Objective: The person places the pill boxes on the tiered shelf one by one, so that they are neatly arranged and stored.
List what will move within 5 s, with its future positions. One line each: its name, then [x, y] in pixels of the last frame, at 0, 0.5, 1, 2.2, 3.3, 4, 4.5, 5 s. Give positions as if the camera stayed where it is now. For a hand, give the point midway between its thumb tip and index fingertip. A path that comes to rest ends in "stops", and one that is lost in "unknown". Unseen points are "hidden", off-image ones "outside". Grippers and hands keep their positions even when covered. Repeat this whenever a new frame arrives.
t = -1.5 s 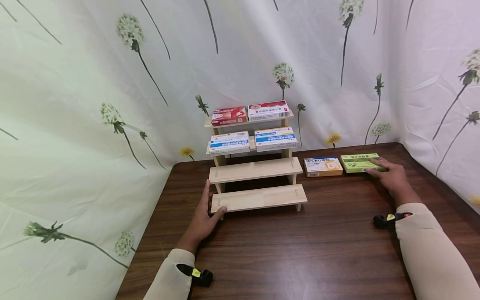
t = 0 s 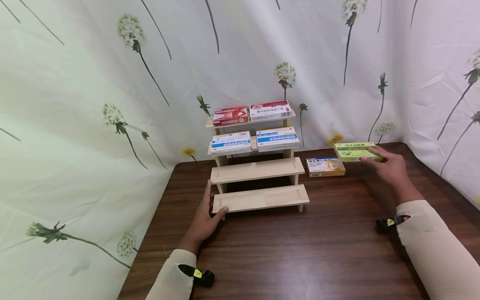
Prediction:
green pill box: [355, 151] [348, 152] [338, 157] [302, 164] [272, 167] [254, 167] [242, 169] [235, 169]
right hand: [355, 151] [346, 151] [339, 156] [301, 167] [269, 171] [249, 170] [236, 173] [229, 172]

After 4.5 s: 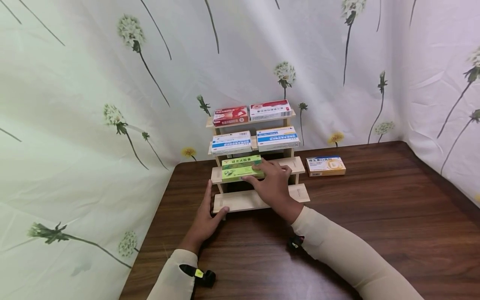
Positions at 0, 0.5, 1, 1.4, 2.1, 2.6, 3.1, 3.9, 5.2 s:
green pill box: [242, 168] [236, 169] stops
right hand: [237, 172] [230, 172] [227, 173] [227, 174] [228, 174] [230, 174] [239, 175] [261, 177] [309, 157]

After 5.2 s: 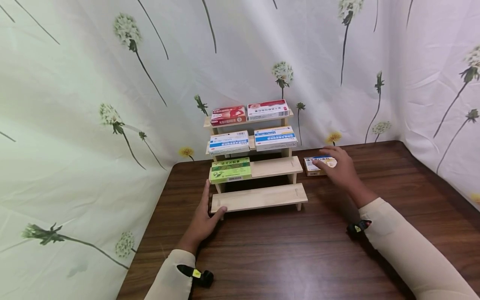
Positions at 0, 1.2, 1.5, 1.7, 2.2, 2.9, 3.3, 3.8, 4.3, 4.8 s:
white and orange pill box: [323, 166] [323, 166] [323, 166] [323, 166] [323, 166] [324, 166] [324, 166] [326, 162] [328, 157] [329, 151]
right hand: [307, 157] [318, 160] [317, 162] [317, 163] [319, 165] [319, 165] [320, 165] [322, 162] [324, 157] [326, 152]

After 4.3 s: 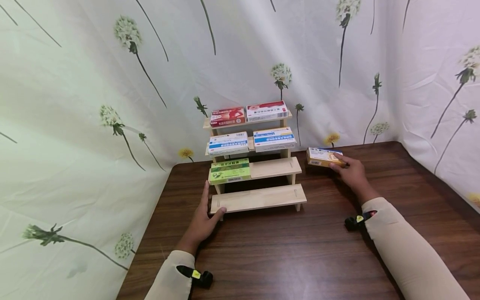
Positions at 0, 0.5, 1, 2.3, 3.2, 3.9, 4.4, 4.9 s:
white and orange pill box: [326, 157] [328, 151] [329, 150] [321, 159] [300, 161] [285, 160] [281, 161] [279, 162]
right hand: [322, 158] [324, 152] [326, 150] [319, 160] [299, 163] [284, 161] [279, 161] [276, 163]

